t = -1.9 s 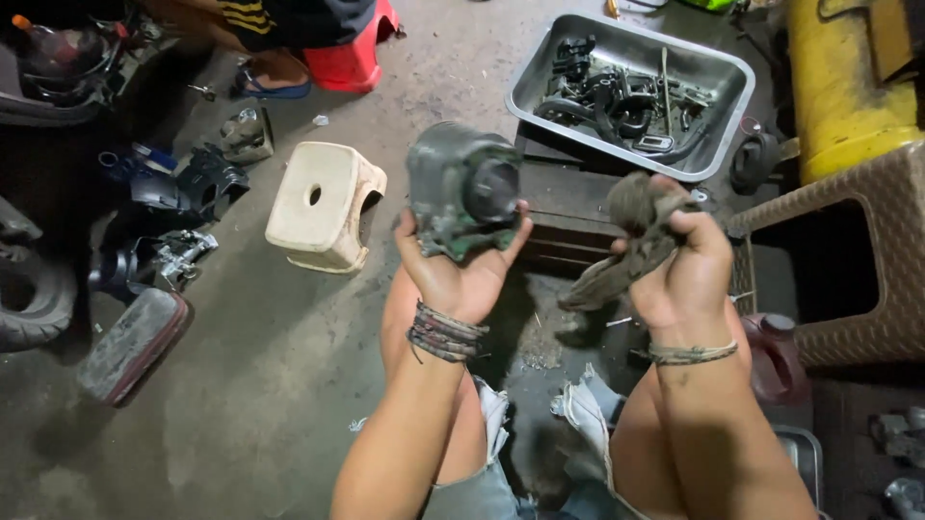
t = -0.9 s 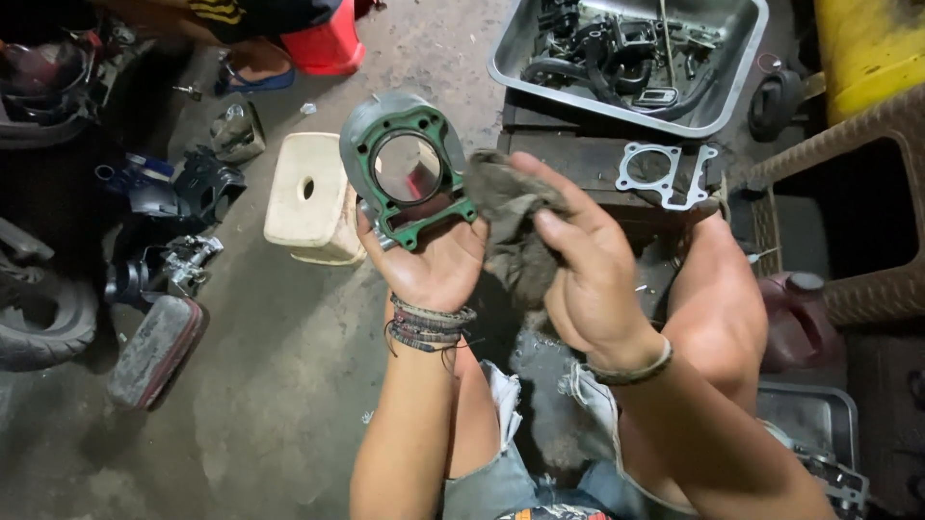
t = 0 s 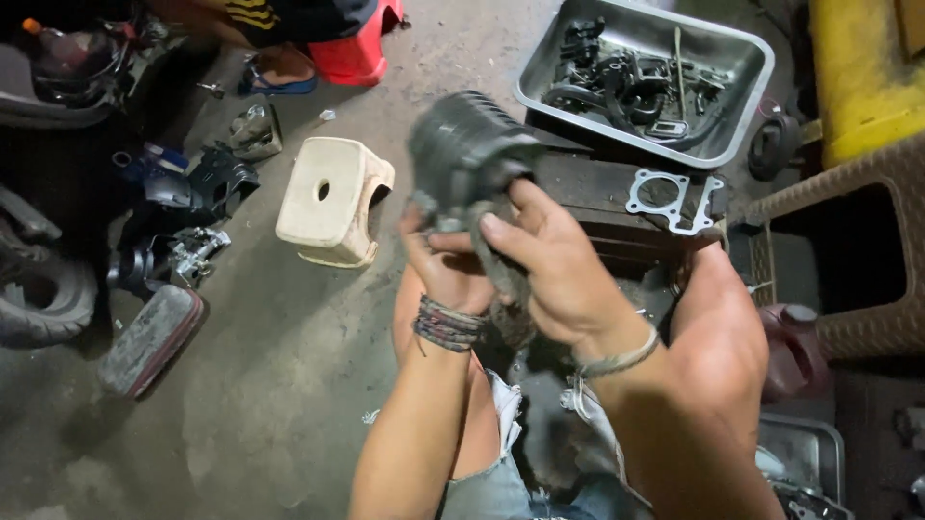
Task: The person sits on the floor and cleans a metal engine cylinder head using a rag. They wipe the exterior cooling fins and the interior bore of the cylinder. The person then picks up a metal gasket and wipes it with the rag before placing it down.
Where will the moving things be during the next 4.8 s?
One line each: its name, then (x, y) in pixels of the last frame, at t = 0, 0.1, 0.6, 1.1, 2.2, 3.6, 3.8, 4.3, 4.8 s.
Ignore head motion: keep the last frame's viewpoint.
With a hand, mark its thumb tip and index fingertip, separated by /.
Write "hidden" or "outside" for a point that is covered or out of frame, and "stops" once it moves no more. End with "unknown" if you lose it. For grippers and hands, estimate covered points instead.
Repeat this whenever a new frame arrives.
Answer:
finned metal engine cylinder: (471, 156) (499, 160) (480, 173) (419, 167) (436, 172) (473, 182) (453, 183) (474, 191) (484, 196)
dirty grey-brown rag: (503, 282) (519, 264) (655, 214) (658, 217) (615, 247) (574, 122) (635, 135) (553, 181) (632, 146)
left hand: (415, 202)/(465, 180) (417, 193)/(466, 209) (425, 188)/(472, 174) (376, 201)/(454, 168) (386, 192)/(447, 170) (430, 190)/(473, 193) (406, 204)/(457, 183) (425, 194)/(478, 195) (436, 195)/(487, 204)
right hand: (482, 221)/(474, 195) (501, 226)/(481, 193) (687, 224)/(691, 194) (690, 225)/(691, 160) (654, 254)/(612, 222) (593, 104)/(612, 129) (674, 84)/(664, 115) (526, 205)/(551, 176) (634, 106)/(656, 96)

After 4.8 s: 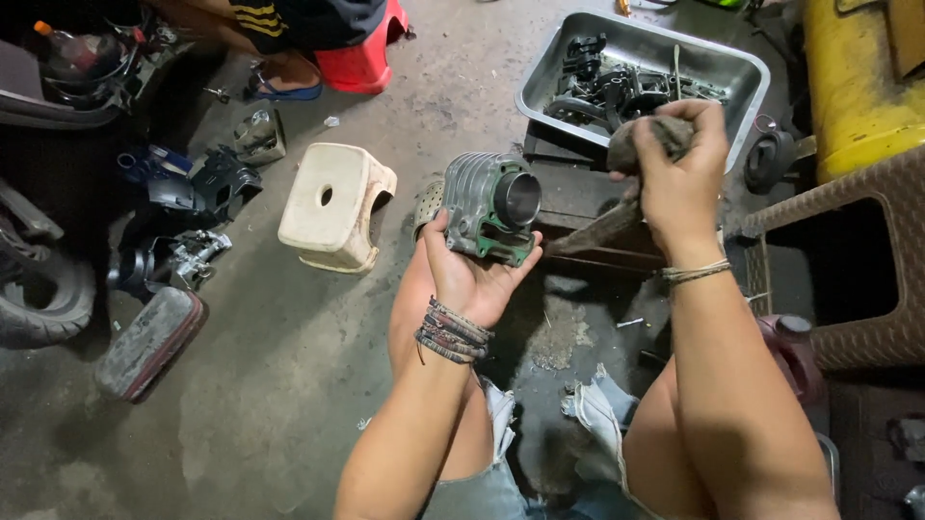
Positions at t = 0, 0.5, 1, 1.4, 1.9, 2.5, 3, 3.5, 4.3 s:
finned metal engine cylinder: (491, 205) (489, 209) (455, 201) (473, 203) (479, 204) (459, 200) (491, 202) (507, 202) (460, 193)
dirty grey-brown rag: (636, 159) (523, 202) (561, 214) (521, 200) (527, 210) (511, 264) (540, 205) (561, 210) (515, 188)
left hand: (446, 203)/(494, 213) (460, 195)/(495, 209) (427, 199)/(449, 213) (465, 206)/(447, 229) (472, 208)/(449, 229) (446, 207)/(441, 231) (456, 208)/(478, 213) (449, 205)/(506, 203) (413, 213)/(469, 191)
right hand: (639, 121)/(660, 112) (540, 205)/(508, 187) (589, 194)/(568, 161) (527, 207)/(518, 186) (523, 216)/(526, 201) (518, 281)/(520, 259) (555, 197)/(538, 196) (576, 198)/(553, 196) (521, 214)/(509, 187)

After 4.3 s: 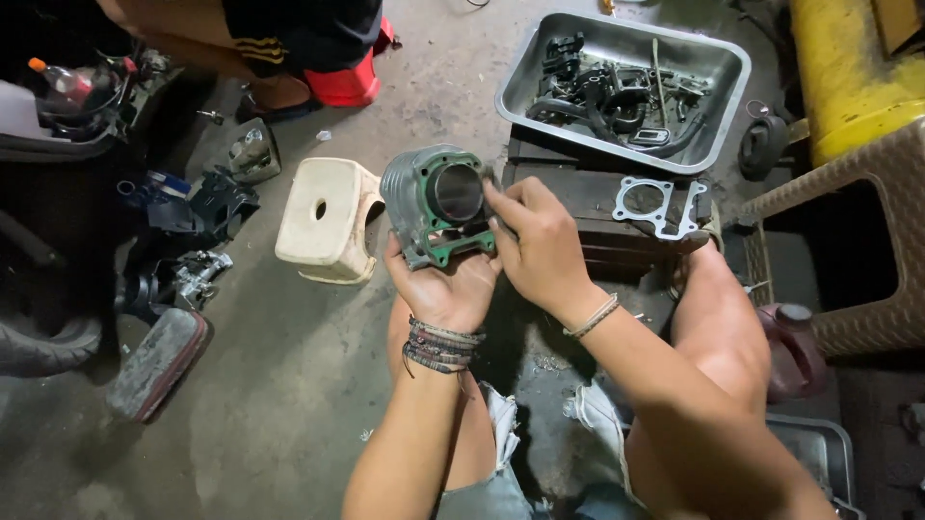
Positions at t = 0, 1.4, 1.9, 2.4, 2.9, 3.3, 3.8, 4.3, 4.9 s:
finned metal engine cylinder: (438, 202) (411, 208) (412, 210) (432, 213) (437, 212) (424, 210) (431, 208) (455, 212) (454, 212)
dirty grey-brown rag: (491, 195) (490, 244) (479, 241) (483, 244) (453, 220) (464, 213) (441, 245) (465, 223) (475, 234)
left hand: (392, 226)/(448, 200) (368, 227)/(427, 211) (374, 233)/(413, 212) (395, 229)/(430, 217) (409, 227)/(440, 216) (391, 230)/(436, 217) (396, 230)/(438, 222) (418, 230)/(455, 220) (412, 232)/(455, 227)
right hand: (500, 220)/(485, 193) (509, 254)/(491, 245) (486, 274)/(466, 241) (481, 266)/(478, 225) (456, 262)/(442, 222) (488, 237)/(463, 211) (465, 269)/(437, 250) (483, 256)/(466, 235) (491, 255)/(468, 241)

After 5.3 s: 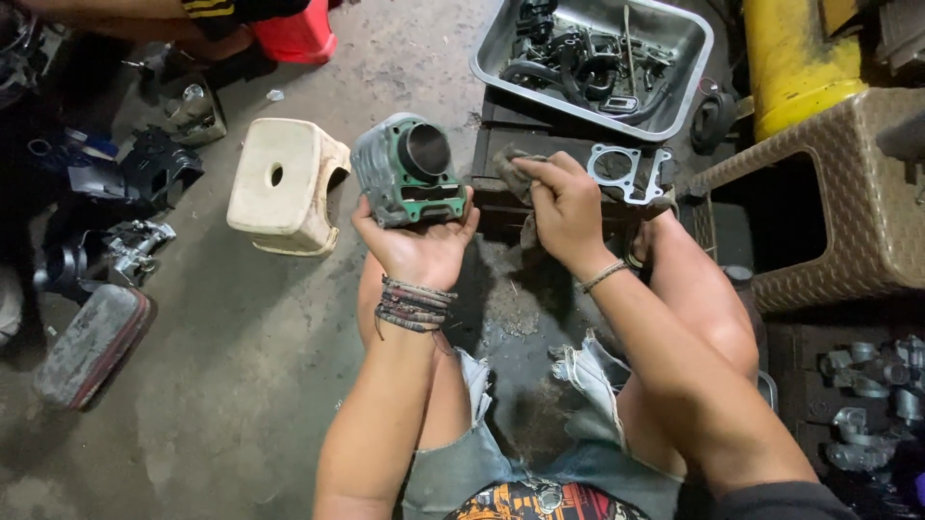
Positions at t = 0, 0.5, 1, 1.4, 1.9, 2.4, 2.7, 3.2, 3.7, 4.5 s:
finned metal engine cylinder: (408, 170) (403, 173) (438, 168) (444, 177) (456, 170) (445, 178) (460, 183) (483, 186) (467, 187) (478, 200)
dirty grey-brown rag: (516, 179) (471, 245) (464, 189) (524, 180) (487, 146) (520, 223) (500, 223) (525, 241) (561, 269) (562, 260)
left hand: (363, 183)/(420, 183) (368, 192)/(415, 188) (403, 189)/(435, 183) (404, 185)/(454, 189) (431, 181)/(453, 173) (408, 188)/(442, 183) (415, 190)/(450, 190) (435, 194)/(474, 194) (426, 192)/(469, 198) (440, 205)/(484, 208)
right hand: (540, 179)/(514, 164) (490, 243)/(465, 240) (476, 221)/(455, 200) (542, 138)/(524, 110) (484, 192)/(483, 151) (532, 161)/(512, 127) (503, 256)/(488, 235) (543, 200)/(543, 158) (588, 203)/(577, 168) (583, 212)/(579, 172)

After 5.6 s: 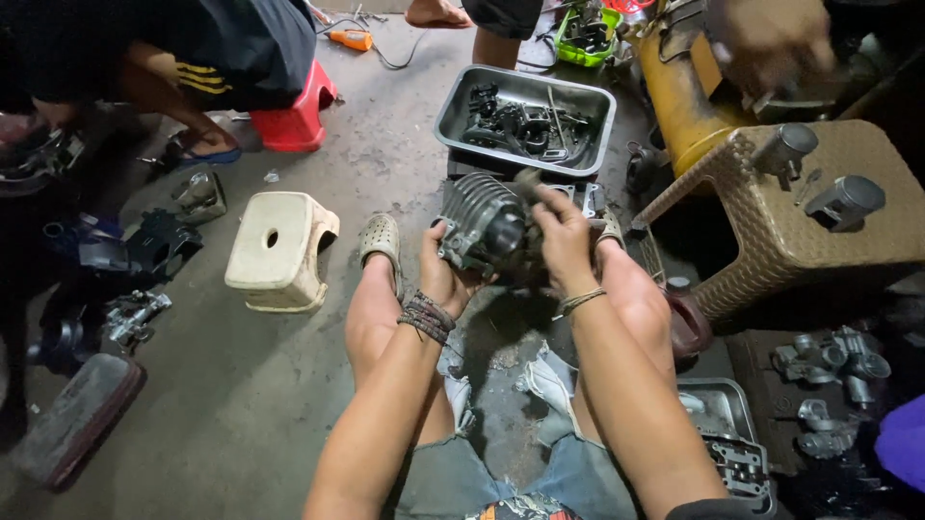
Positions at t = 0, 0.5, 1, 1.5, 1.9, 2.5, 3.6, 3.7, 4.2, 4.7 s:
finned metal engine cylinder: (483, 222) (487, 224) (506, 213) (502, 188) (517, 203) (523, 194) (582, 163) (577, 156) (520, 178) (490, 165)
dirty grey-brown rag: (530, 217) (542, 262) (547, 265) (529, 261) (603, 166) (607, 156) (639, 141) (633, 149) (582, 189) (551, 201)
left hand: (442, 215)/(476, 225) (454, 216)/(481, 223) (478, 211)/(497, 212) (472, 188)/(496, 185) (500, 207)/(497, 207) (538, 170)/(538, 167) (583, 189)/(568, 114) (575, 185)/(560, 108) (519, 223)/(504, 138) (489, 193)/(467, 130)
right hand: (538, 209)/(535, 189) (560, 204)/(558, 188) (587, 198)/(563, 195) (548, 228)/(540, 229) (608, 195)/(598, 183) (600, 198)/(591, 175) (636, 165)/(626, 152) (623, 171)/(621, 155) (592, 172)/(593, 146) (564, 191)/(556, 174)

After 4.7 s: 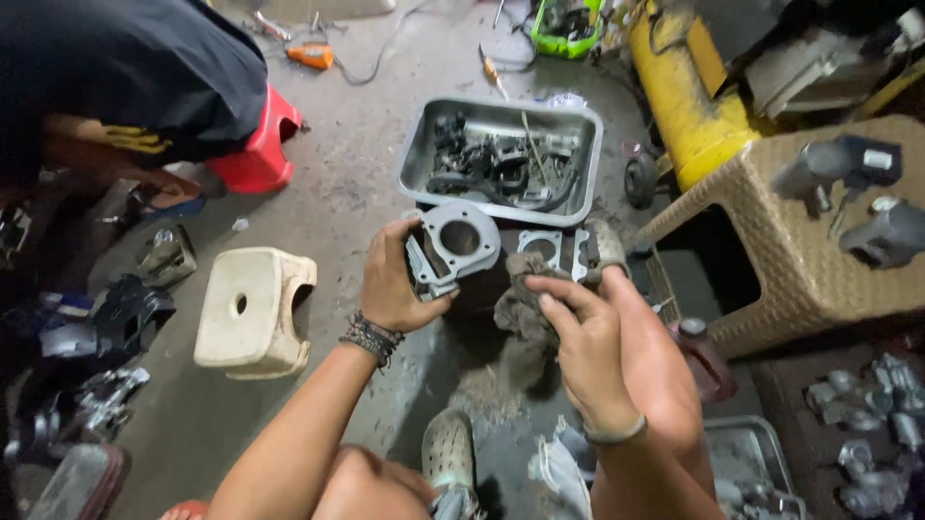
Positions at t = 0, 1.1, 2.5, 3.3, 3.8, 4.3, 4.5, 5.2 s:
finned metal engine cylinder: (454, 247) (454, 233) (443, 231) stops
dirty grey-brown rag: (526, 311) (516, 312) (509, 317) (472, 295) (415, 287) (359, 280) (342, 309) (384, 266)
left hand: (454, 289)/(418, 219) (442, 270)/(429, 207) (483, 283)/(474, 254) (449, 283)/(492, 298) (384, 324)/(426, 237) (310, 278)/(377, 223) (190, 315)/(317, 238) (264, 244)/(344, 224)
right hand: (542, 297)/(530, 275) (542, 309)/(525, 297) (540, 352)/(540, 334) (474, 335)/(462, 299) (442, 320)/(440, 287) (403, 310)/(363, 279) (399, 332)/(358, 315) (425, 284)/(403, 276)

